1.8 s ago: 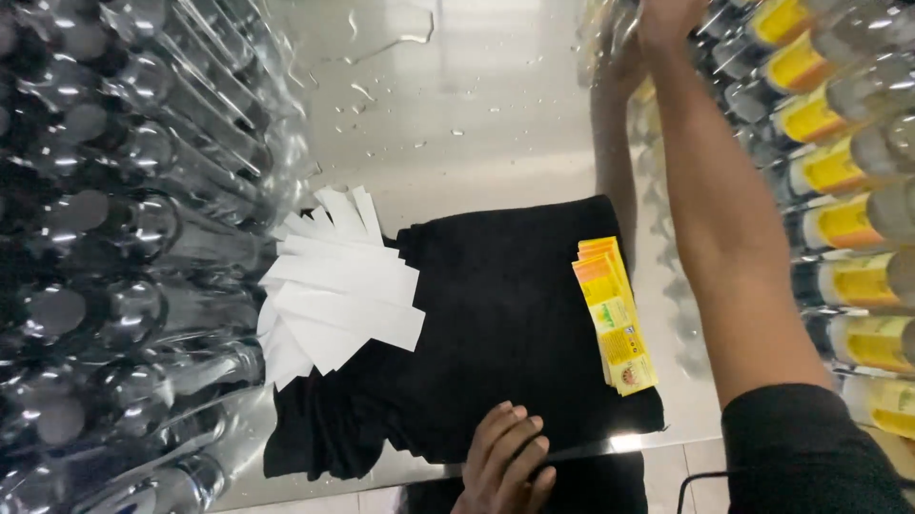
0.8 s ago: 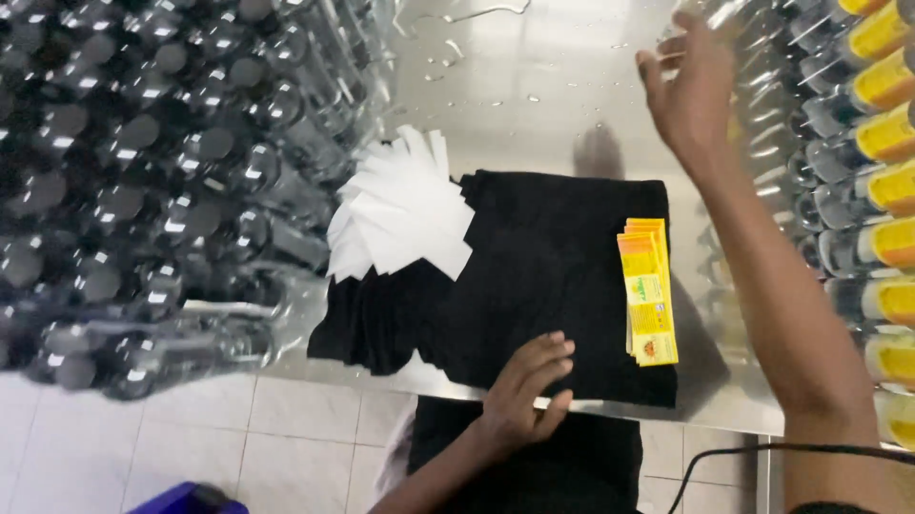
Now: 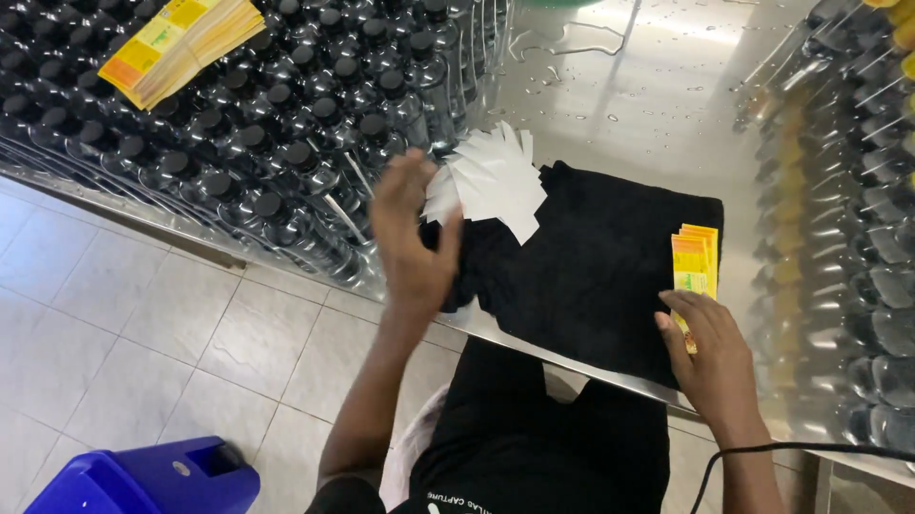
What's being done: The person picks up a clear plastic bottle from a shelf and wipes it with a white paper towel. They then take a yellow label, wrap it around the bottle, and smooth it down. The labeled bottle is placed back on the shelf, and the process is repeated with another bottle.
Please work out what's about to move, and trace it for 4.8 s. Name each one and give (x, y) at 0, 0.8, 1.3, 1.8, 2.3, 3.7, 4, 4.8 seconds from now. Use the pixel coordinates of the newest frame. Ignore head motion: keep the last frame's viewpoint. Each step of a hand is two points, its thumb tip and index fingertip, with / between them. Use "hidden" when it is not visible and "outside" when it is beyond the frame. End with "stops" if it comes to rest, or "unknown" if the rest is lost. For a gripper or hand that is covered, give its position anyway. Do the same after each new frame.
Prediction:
clear plastic bottle with black cap: hidden (433, 203) (646, 256) (651, 286) (669, 271) stops
yellow label: (692, 274) (692, 274) (692, 274) (692, 274) (692, 274) (652, 321) (653, 332) (632, 345)
left hand: (468, 211)/(436, 170) (445, 205)/(377, 181) (591, 268)/(523, 185) (645, 268)/(594, 206) (582, 287)/(582, 267) (653, 311)/(652, 301) (663, 323)/(667, 315) (660, 303)/(669, 281)
right hand: (660, 323)/(662, 300) (665, 360)/(677, 342) (686, 359)/(689, 325) (687, 349)/(690, 326) (751, 341)/(752, 324) (656, 329)/(682, 306) (669, 338)/(679, 320) (725, 338)/(726, 314)

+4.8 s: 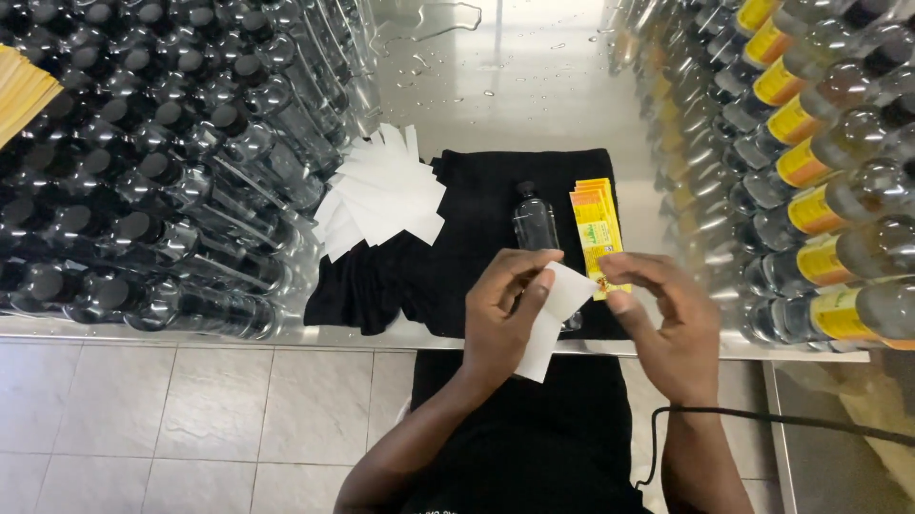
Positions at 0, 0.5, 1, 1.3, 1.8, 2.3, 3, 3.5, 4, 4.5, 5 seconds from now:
yellow label: (553, 314) (592, 294) (607, 287) (587, 275) (616, 228) (484, 270) (462, 244) (528, 260) (540, 261) (543, 250) (543, 247)
white backing paper strip: hidden hidden hidden (487, 247) (401, 204) stops
left hand: (549, 278)/(554, 253) (544, 334)/(551, 306) (561, 327)/(573, 304) (442, 224)/(454, 217) (452, 198)/(446, 189) (467, 250)/(462, 239) (439, 249)/(432, 241) (498, 257)/(497, 246) (518, 252)/(506, 242) (513, 238)/(503, 225) (516, 233)/(508, 224)
right hand: (613, 296)/(612, 270) (638, 299)/(644, 295) (572, 331)/(579, 316) (634, 296)/(637, 290) (618, 280)/(610, 275) (564, 324)/(575, 258) (521, 294)/(556, 251) (544, 279)/(562, 259) (565, 244)/(568, 251) (557, 234)/(573, 235) (561, 231)/(572, 233)

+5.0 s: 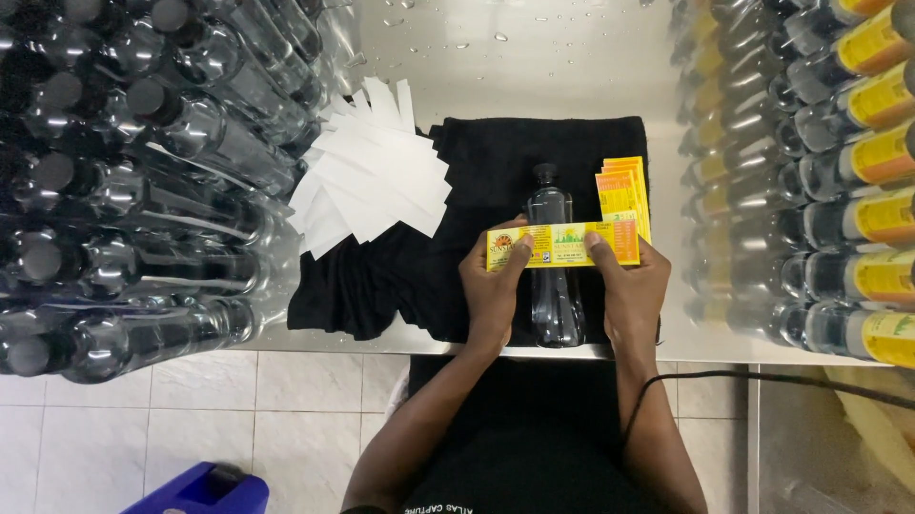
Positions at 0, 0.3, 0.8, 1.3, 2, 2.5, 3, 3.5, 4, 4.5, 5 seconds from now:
clear plastic bottle with black cap: (553, 257) (553, 257) (553, 257) (553, 257) (556, 261) (584, 259) (607, 272) (536, 309) (521, 333) (536, 348) (525, 352)
yellow label: (562, 246) (563, 245) (563, 243) (562, 243) (563, 243) (584, 272) (604, 302) (549, 329) (538, 350) (558, 369) (550, 376)
left hand: (535, 238)/(524, 221) (536, 237)/(525, 224) (538, 235)/(526, 226) (538, 234)/(525, 226) (542, 241)/(525, 215) (563, 271)/(544, 223) (557, 343)/(557, 291) (483, 298)/(513, 258) (481, 299)/(534, 290) (498, 318)/(564, 329) (467, 311)/(506, 295)
right hand: (587, 235)/(598, 233) (586, 234)/(597, 233) (588, 232)/(600, 230) (587, 234)/(600, 230) (576, 238)/(590, 238) (568, 340)/(570, 263) (554, 325)/(606, 283) (548, 335)/(597, 303) (530, 349)/(577, 315) (546, 360)/(582, 327) (526, 385)/(564, 342)

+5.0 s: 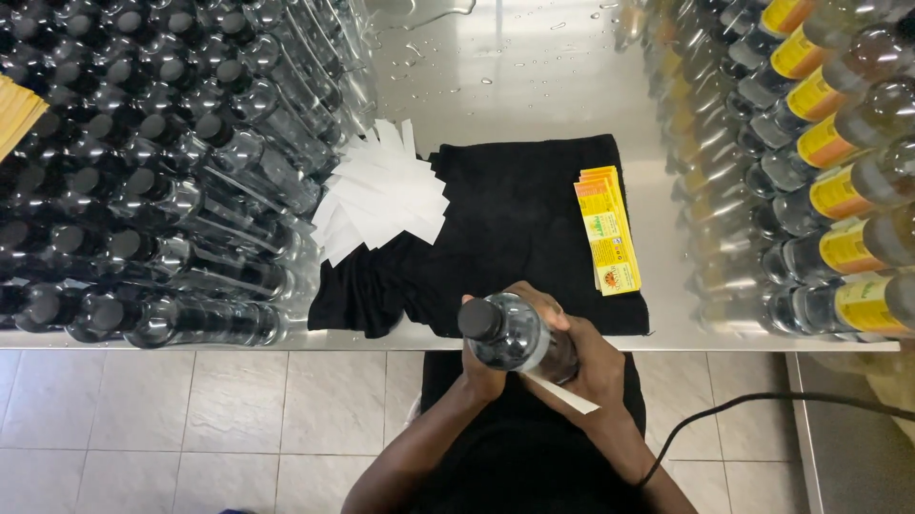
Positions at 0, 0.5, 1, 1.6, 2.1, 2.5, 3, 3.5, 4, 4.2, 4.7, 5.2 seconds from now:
clear plastic bottle with black cap: (518, 338) (528, 279) (523, 278) (512, 286) (517, 287) (512, 290) (506, 289) (509, 286) (511, 280) (514, 274) (572, 272) (607, 284)
yellow label: (540, 357) (547, 296) (537, 293) (525, 295) (523, 298) (512, 300) (511, 296) (512, 292) (516, 286) (519, 283) (573, 274) (604, 276)
left hand: (462, 302)/(497, 286) (498, 298)/(510, 244) (549, 306)/(521, 243) (533, 281)/(513, 249) (546, 285)/(520, 254) (552, 301)/(521, 259) (529, 286)/(515, 243) (542, 281)/(517, 240) (561, 291)/(534, 255) (571, 305)/(528, 255) (592, 371)/(552, 270) (599, 414)/(617, 405)
right hand: (518, 366)/(549, 321) (527, 341)/(543, 304) (531, 338)/(549, 305) (518, 354)/(542, 307) (522, 357)/(545, 310) (521, 358)/(554, 300) (521, 348)/(559, 297) (524, 344)/(562, 295) (531, 342)/(568, 298) (529, 335)/(565, 290) (610, 315)/(570, 306) (651, 305)/(574, 319)

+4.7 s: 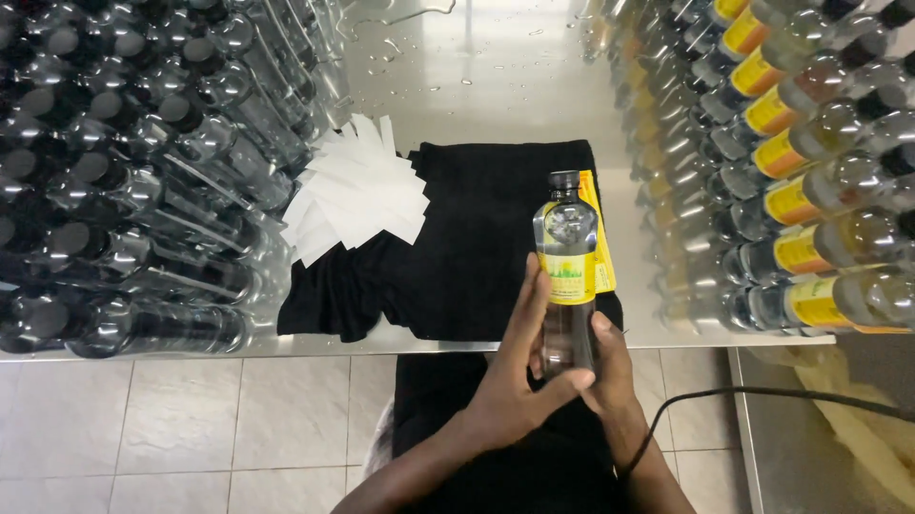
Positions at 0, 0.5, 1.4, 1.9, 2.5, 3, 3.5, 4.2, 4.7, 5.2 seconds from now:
clear plastic bottle with black cap: (566, 276) (594, 287) (583, 293) (615, 270) (669, 34) (670, 3) outside outside stops
yellow label: (568, 277) (591, 279) (582, 287) (616, 270) (666, 42) hidden hidden outside stops
clear plastic bottle with black cap: (233, 157) (233, 157) (233, 157) (233, 157) (233, 157) (233, 157) (233, 157) (233, 157) (220, 167) (200, 180)
left hand: (586, 373)/(546, 274) (596, 415)/(613, 406) (576, 374)/(585, 350) (553, 363)/(567, 350) (490, 343)/(459, 304) (451, 303)/(420, 265) (438, 284)/(420, 250) (249, 141)/(90, 105) (202, 128)/(162, 109) (174, 146)/(120, 76)
right hand: (594, 318)/(554, 309) (633, 308)/(560, 322) (628, 326)/(560, 317) (609, 336)/(573, 287) (629, 62)/(672, 43) outside outside (574, 74)/(599, 35) (542, 268)/(552, 230) (506, 318)/(511, 283)

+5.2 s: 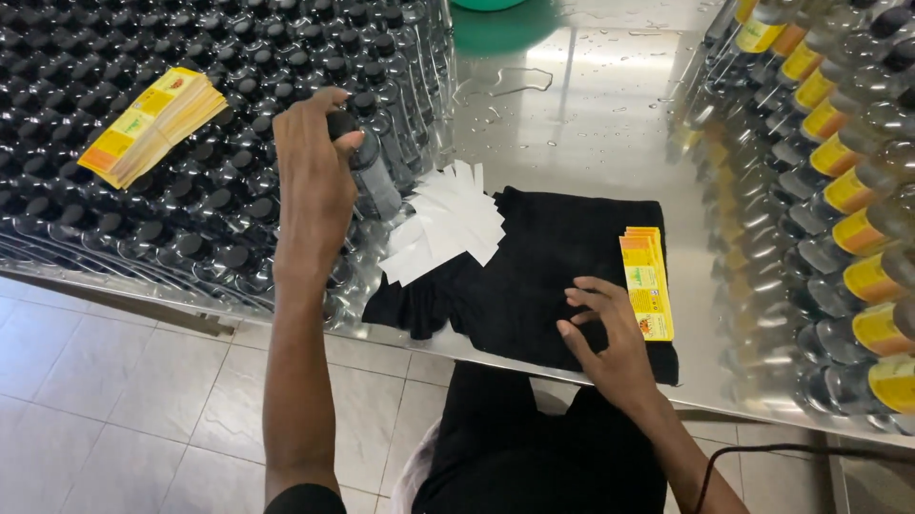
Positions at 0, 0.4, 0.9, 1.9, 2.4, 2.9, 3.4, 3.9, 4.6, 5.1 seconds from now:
clear plastic bottle with black cap: (367, 168) (523, 278) (575, 287) (579, 268) stops
yellow label with white backing: (645, 287) (645, 287) (645, 287) (645, 287) (645, 287) (645, 287) (645, 287) (625, 313) (624, 354) (626, 357)
left hand: (366, 140)/(346, 100) (513, 240)/(514, 191) (511, 230)/(540, 227) (580, 368)/(628, 380) (646, 421)/(655, 352) (559, 303)/(568, 285) (583, 347)/(588, 334) (572, 284)/(569, 257) (601, 331)/(604, 319) (592, 327)/(595, 317)
right hand: (562, 324)/(571, 295) (526, 337)/(563, 265) (555, 304)/(595, 265) (593, 383)/(606, 298) (738, 466)/(659, 372) (639, 354)/(631, 322) (645, 338)/(640, 312) (693, 342)/(697, 329) (609, 344)/(619, 317) (644, 333)/(645, 332)

